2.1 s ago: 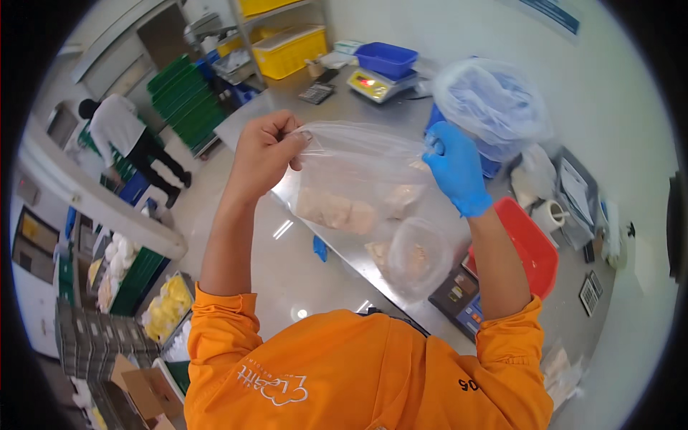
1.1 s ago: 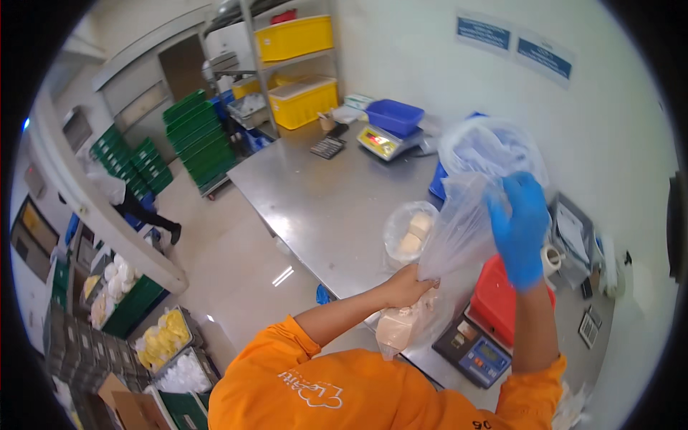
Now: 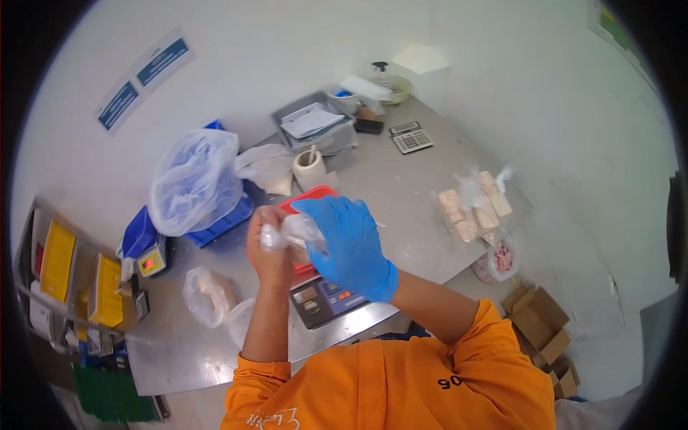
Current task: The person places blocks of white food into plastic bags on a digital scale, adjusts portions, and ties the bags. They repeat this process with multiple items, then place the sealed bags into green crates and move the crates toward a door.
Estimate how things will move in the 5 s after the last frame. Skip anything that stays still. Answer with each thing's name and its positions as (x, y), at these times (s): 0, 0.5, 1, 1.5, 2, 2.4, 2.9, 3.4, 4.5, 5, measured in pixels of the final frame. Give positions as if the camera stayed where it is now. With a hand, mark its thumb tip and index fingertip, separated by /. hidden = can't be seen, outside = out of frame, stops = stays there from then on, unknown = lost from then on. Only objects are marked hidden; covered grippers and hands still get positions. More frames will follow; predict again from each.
clear plastic bag of white food blocks: (298, 236) (413, 234) (428, 263) (435, 265) (420, 226) stops
clear plastic bag of white food blocks: (210, 296) (210, 296) (210, 296) (210, 296) (210, 296) (207, 296) (179, 282) (283, 232) (297, 230) (276, 240)
chunk of white food: hidden hidden hidden hidden hidden hidden hidden (299, 214) (314, 219) (301, 208)
left hand: (271, 211)/(282, 220) (409, 231)/(417, 236) (422, 250)/(426, 248) (422, 239)/(428, 238) (387, 301)/(392, 282) (216, 315)/(220, 318) (159, 248)/(156, 247) (259, 240)/(264, 229) (279, 231)/(288, 225) (257, 341)/(252, 330)
right hand: (313, 247)/(300, 203) (417, 253)/(416, 230) (429, 244)/(431, 233) (426, 222)/(428, 222) (433, 249)/(431, 242) (408, 236)/(406, 224) (397, 245)/(394, 233) (322, 230)/(316, 219) (325, 228)/(309, 209) (311, 219)/(300, 195)

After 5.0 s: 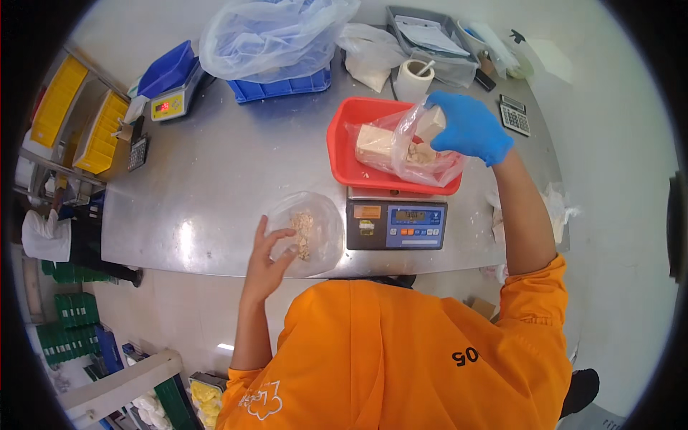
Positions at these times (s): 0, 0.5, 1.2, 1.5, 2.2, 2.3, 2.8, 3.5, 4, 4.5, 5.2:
chunk of white food: (430, 124) (418, 142) (386, 138) (358, 172) (309, 232) stops
left hand: (291, 248)/(289, 233) (289, 242)/(277, 224) (280, 252)/(274, 213) (271, 265)/(268, 215) (265, 258)/(263, 218) (263, 259)/(260, 220) (266, 260)/(263, 221) (267, 257)/(265, 220) (268, 256)/(266, 221) (269, 258)/(267, 223) (266, 263)/(258, 228)
right hand: (438, 142)/(434, 109) (420, 155)/(421, 137) (382, 159)/(380, 135) (281, 261)/(277, 244) (322, 203)/(319, 196) (383, 148)/(384, 146) (416, 151)/(419, 148) (435, 129)/(437, 129) (438, 136)/(437, 133) (432, 134)/(432, 130) (315, 205)/(312, 200)

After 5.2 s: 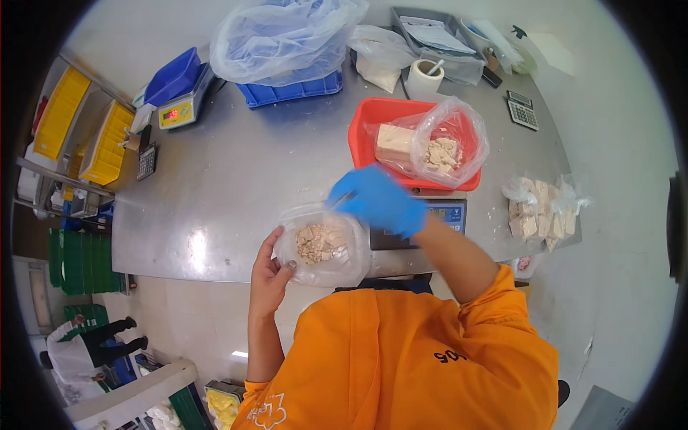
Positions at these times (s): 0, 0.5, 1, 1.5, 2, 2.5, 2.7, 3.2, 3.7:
clear plastic bag of white food blocks: (428, 146) (428, 146) (428, 146) (443, 146) (290, 72) (179, 290) (188, 327) (302, 302) (250, 253)
left hand: (293, 267)/(282, 231) (281, 216)/(266, 178) (381, 166)/(379, 126) (422, 133)/(404, 120) (153, 91)/(162, 81) (99, 269)/(95, 283) (62, 321)/(70, 269) (321, 274)/(338, 260) (224, 228)/(222, 219)
right hand: (343, 205)/(338, 200) (482, 112)/(469, 103) (465, 135)/(463, 125) (475, 137)/(486, 137) outside (179, 240)/(174, 214) (121, 285)/(123, 256) (180, 139)/(190, 121) (290, 219)/(281, 211)

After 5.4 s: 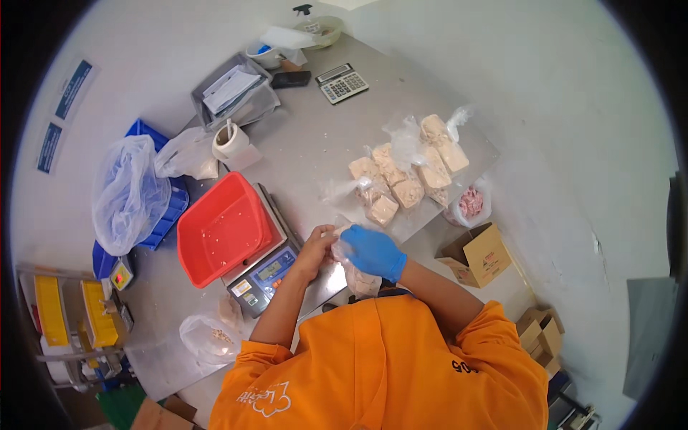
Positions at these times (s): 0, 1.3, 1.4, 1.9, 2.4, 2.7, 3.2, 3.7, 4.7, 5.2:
clear plastic bag of white food blocks: (372, 195) (379, 197) (377, 198) (348, 239) (342, 342) (345, 412) outside (544, 412) (580, 414) (580, 414)
clear plastic bag of white food blocks: (357, 263) (336, 214) (336, 214) (325, 266) (358, 365) (364, 415) (472, 416) (555, 359) (555, 382) (555, 382)
bunch of tied bags of white food: (423, 161) (420, 165) (419, 164) (412, 196) (411, 262) (385, 304) (331, 345) (405, 403) (516, 420) (516, 420)
left hand: (339, 238)/(339, 232) (378, 200)/(361, 177) (379, 196)/(360, 177) (369, 238)/(358, 237) (347, 354)/(339, 340) (372, 411)/(364, 406) (464, 424)/(462, 422) (560, 404)/(556, 407) (559, 409)/(559, 408) (576, 339)/(576, 335)
right hand: (347, 249)/(348, 237) (406, 177)/(404, 141) (393, 174)/(398, 151) (405, 189)/(404, 188) (412, 268)/(408, 261) (391, 305)/(380, 301) (343, 358)/(335, 360) outside (511, 421)/(502, 421) (422, 387)/(417, 382)

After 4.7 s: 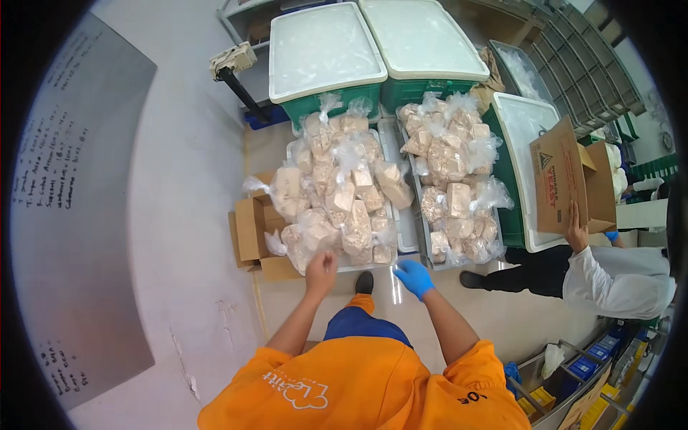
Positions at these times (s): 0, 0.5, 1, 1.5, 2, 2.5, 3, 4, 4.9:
clear plastic bag of white food blocks: (286, 191) (286, 191) (268, 199) (250, 190) (337, 145) hidden hidden hidden hidden
clear plastic bag of food crumbs: (526, 387) (526, 387) (526, 387) (526, 387) (526, 387) (526, 387) (526, 387) (520, 395) (453, 347)
left hand: (335, 256)/(332, 255) (273, 268)/(272, 269) (267, 206)/(263, 203) (233, 210)/(236, 207) (304, 147)/(310, 146) (366, 226)/(360, 213) (416, 334)/(415, 331) (532, 395)/(535, 387) (457, 341)/(460, 335)
right hand: (396, 273)/(401, 266) (449, 351)/(448, 353) (425, 326)/(426, 324) (416, 321)/(417, 321) (408, 319)/(409, 317) (385, 376)/(383, 375) (362, 375)/(358, 371) (449, 424)/(448, 420) (472, 366)/(470, 366)

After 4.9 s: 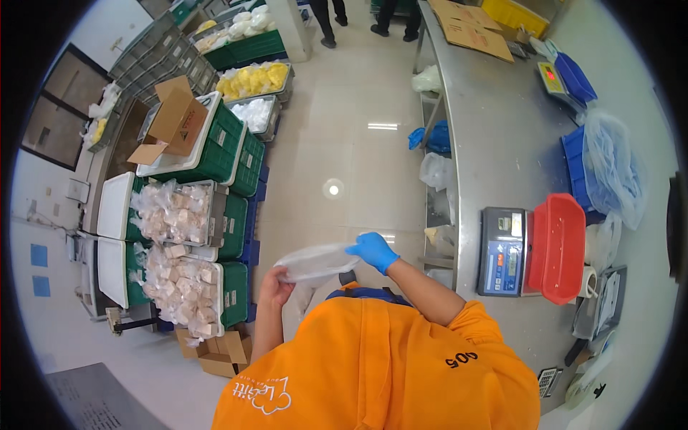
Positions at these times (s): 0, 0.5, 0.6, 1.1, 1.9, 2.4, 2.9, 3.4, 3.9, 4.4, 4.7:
clear plastic bag of food crumbs: (314, 269) (261, 212) (265, 199) (234, 252) (167, 249) (166, 200) (142, 224) (185, 232) (220, 144) (154, 109) (135, 108)
left hand: (285, 267)/(289, 259) (250, 227)/(245, 215) (253, 221)/(247, 213) (261, 239)/(253, 230) (291, 250)/(294, 247) (223, 175)/(225, 176) (247, 193)/(249, 187) (242, 211)/(254, 206) (233, 157)/(243, 151) (139, 106)/(139, 106) (163, 97)/(164, 96)
right hand: (344, 251)/(352, 252) (312, 208)/(321, 208) (325, 197)/(330, 196) (283, 239)/(284, 232) (292, 171)/(290, 159) (246, 245)/(235, 238) (242, 207)/(231, 187) (240, 199)/(235, 181) (233, 145)/(232, 139) (234, 86)/(231, 87) (270, 118)/(271, 122)

